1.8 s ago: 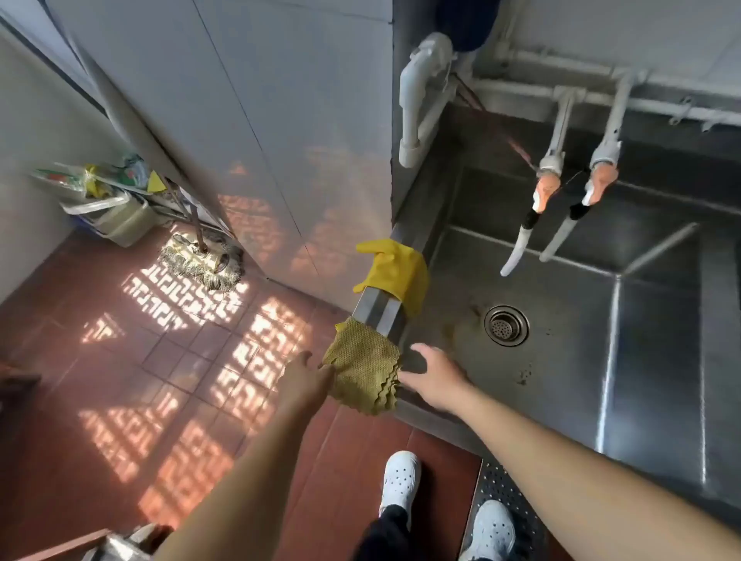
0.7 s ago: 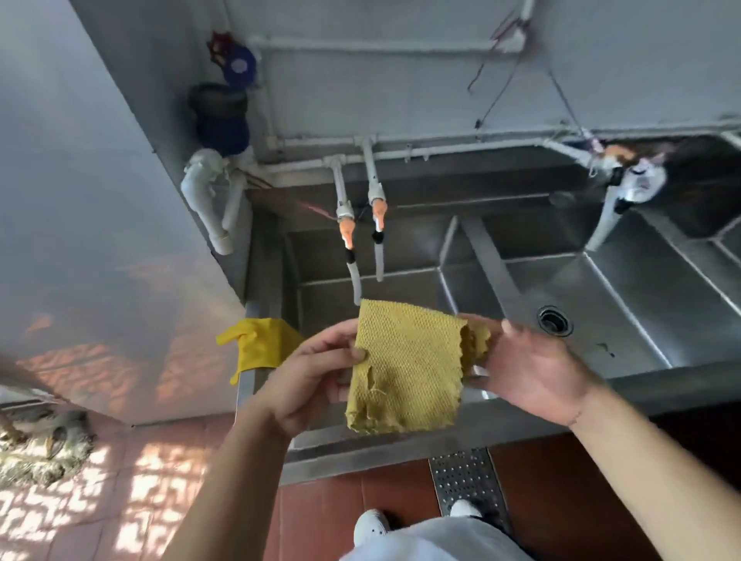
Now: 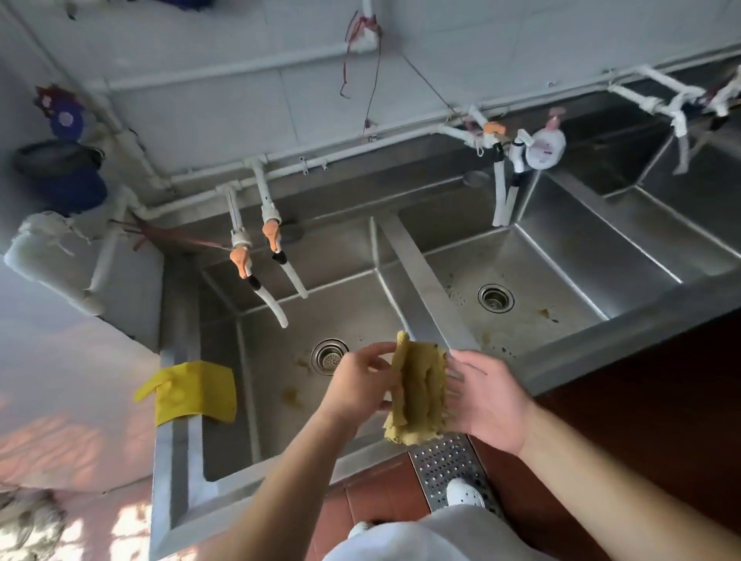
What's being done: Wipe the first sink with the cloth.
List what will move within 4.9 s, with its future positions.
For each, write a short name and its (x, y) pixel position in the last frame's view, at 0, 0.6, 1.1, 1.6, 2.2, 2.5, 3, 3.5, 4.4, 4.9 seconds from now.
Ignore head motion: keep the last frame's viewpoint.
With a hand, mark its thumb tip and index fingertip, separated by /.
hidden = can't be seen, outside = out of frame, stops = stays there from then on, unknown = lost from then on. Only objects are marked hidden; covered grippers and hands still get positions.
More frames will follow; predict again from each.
yellow-green cleaning cloth: (417, 391) (457, 361) (435, 369) (399, 352) (340, 325) (314, 301) (328, 293) (354, 306) (349, 301) (371, 287)
left hand: (394, 374)/(405, 346) (441, 345)/(412, 306) (412, 381)/(415, 352) (407, 348)/(409, 345) (336, 319)/(339, 320) (315, 310)/(311, 304) (348, 296)/(332, 286) (377, 313)/(365, 300) (351, 306)/(346, 301) (386, 292)/(381, 283)
right hand: (445, 353)/(420, 360) (453, 348)/(435, 332) (443, 365)/(435, 358) (397, 323)/(387, 310) (388, 272)/(392, 249) (388, 266)/(393, 245) (391, 266)/(392, 246) stops

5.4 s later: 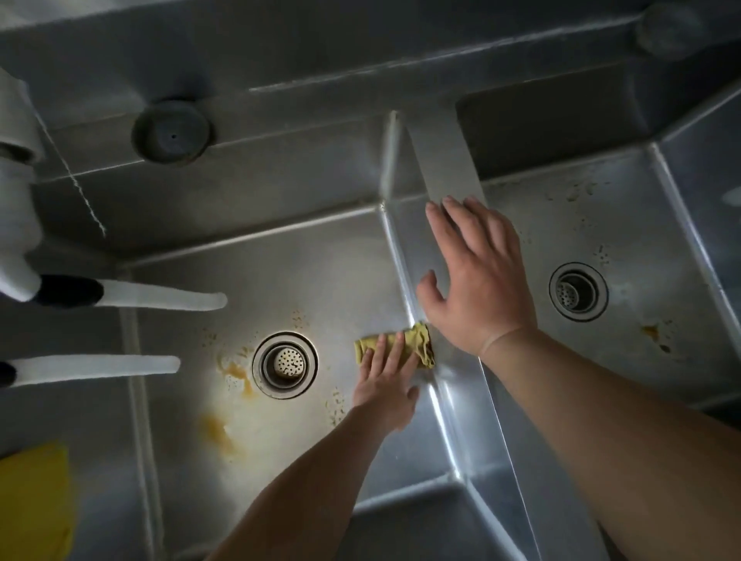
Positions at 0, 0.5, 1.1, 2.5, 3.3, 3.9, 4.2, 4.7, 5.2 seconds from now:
yellow-green cleaning cloth: (395, 346) (423, 469) (399, 483) (281, 286) (393, 428) (307, 357) (300, 326) (280, 307) (281, 351)
left hand: (415, 380)/(414, 343) (450, 496)/(444, 463) (278, 465)/(254, 418) (301, 478)/(275, 419) (299, 486)/(274, 420) (276, 497)/(275, 417) (281, 494)/(275, 418) (286, 488)/(275, 417) (295, 483)/(273, 417)
right hand: (432, 268)/(438, 206) (431, 277)/(437, 214) (417, 508)/(406, 485) (292, 299)/(284, 287) (374, 444)/(386, 445) (316, 361)/(306, 361) (298, 325)/(298, 312) (272, 330)/(250, 313) (277, 357)/(262, 358)

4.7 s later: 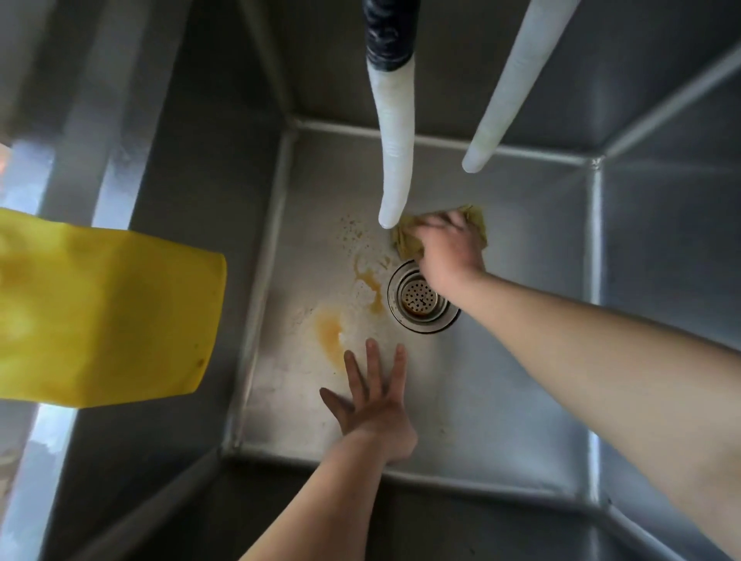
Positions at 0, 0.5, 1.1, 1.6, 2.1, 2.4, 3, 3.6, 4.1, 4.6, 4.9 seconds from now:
yellow-green cleaning cloth: (438, 231) (429, 278) (354, 192) (364, 174) (351, 199) (380, 295) (415, 338) (305, 320) (385, 303) (353, 332) (289, 401)
left hand: (384, 426)/(398, 345) (400, 425)/(400, 344) (352, 303)/(342, 266) (377, 201)/(361, 162) (389, 228)/(358, 190) (419, 336)/(406, 295) (385, 359)/(417, 330) (306, 328)/(297, 312) (390, 316)/(386, 295) (320, 362)/(336, 320) (333, 425)/(291, 384)
right hand: (426, 251)/(407, 225) (432, 279)/(409, 275) (412, 264)/(427, 217) (472, 343)/(497, 281) (471, 345)/(496, 282) (475, 356)/(493, 302) (451, 527)/(458, 470) outside/(535, 513) outside outside/(618, 558) outside/(618, 534)

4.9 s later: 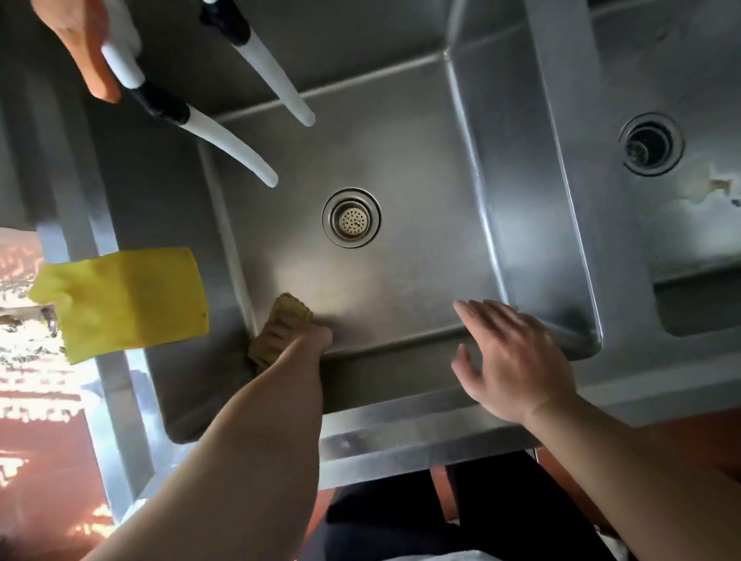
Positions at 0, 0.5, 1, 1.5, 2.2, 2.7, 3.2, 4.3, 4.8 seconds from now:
yellow-green cleaning cloth: (281, 325) (312, 315) (387, 265) (314, 238) (332, 280) (364, 230) (387, 284) (454, 278) (455, 310)
left hand: (317, 330)/(282, 316) (321, 284)/(320, 293) (408, 246)/(374, 252) (320, 249)/(315, 222) (352, 265)/(329, 258) (364, 233)/(364, 226) (393, 284)/(399, 281) (292, 336)/(290, 301) (311, 344)/(318, 308)
right hand: (465, 350)/(465, 313) (466, 352)/(465, 312) (464, 351)/(463, 316) (467, 349)/(465, 313) (466, 348)/(465, 314) (463, 347)/(463, 309) (388, 314)/(396, 249) (468, 279)/(443, 267) (453, 312)/(460, 303)

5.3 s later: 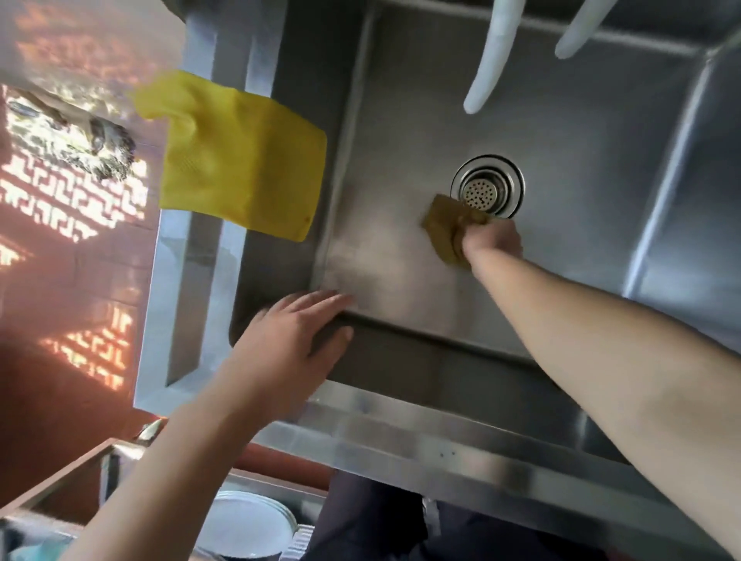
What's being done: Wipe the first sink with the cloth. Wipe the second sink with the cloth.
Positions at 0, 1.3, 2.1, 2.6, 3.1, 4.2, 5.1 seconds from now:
yellow-green cleaning cloth: (453, 228) (356, 157) (351, 148) (378, 33) (527, 66) (637, 288) outside
left hand: (346, 323)/(352, 292) (239, 237)/(170, 174) (265, 183)/(228, 114) (258, 178)/(221, 115) (411, 200)/(426, 127) (385, 283)/(380, 240) (668, 447)/(740, 370)
right hand: (463, 222)/(474, 227) (348, 164)/(351, 162) (356, 167)/(347, 163) (374, 26)/(376, 13) (522, 59)/(529, 23) (596, 278)/(586, 274) outside

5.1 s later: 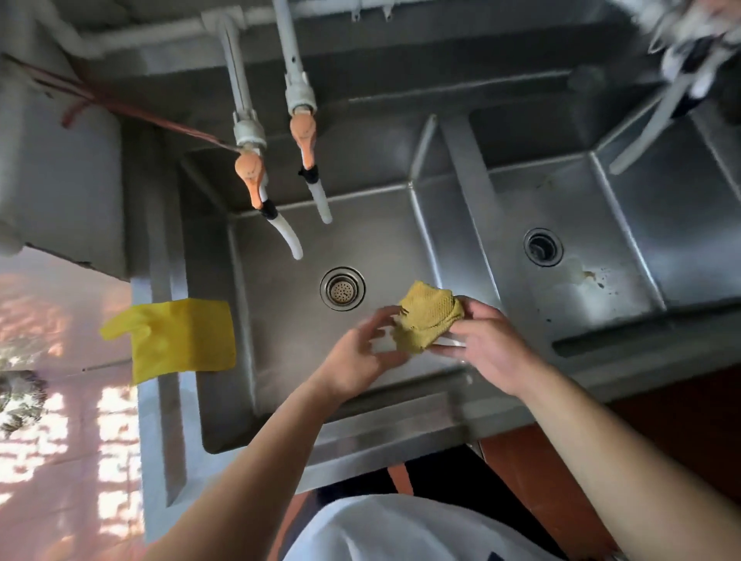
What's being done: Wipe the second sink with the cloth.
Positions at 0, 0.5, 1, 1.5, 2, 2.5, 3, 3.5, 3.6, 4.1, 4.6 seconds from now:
yellow-green cleaning cloth: (426, 316) (582, 349) (740, 363) outside (739, 260) (644, 246) (553, 161) (550, 225) (554, 239) (518, 170) (511, 239)
left hand: (404, 358)/(403, 317) (586, 339)/(533, 285) (692, 356)/(702, 343) (686, 301)/(688, 278) outside/(730, 254) (664, 270)/(616, 251) (537, 251)/(522, 220) (501, 235)/(483, 196) (509, 229)/(484, 194) (496, 235)/(476, 196) (500, 235)/(476, 195)
right hand: (440, 327)/(426, 309) (560, 336)/(562, 310) outside outside outside/(706, 247) (644, 241)/(630, 241) (567, 169)/(556, 163) (550, 238)/(534, 229) (554, 245)/(539, 244) (538, 176)/(535, 172) (514, 253)/(499, 251)

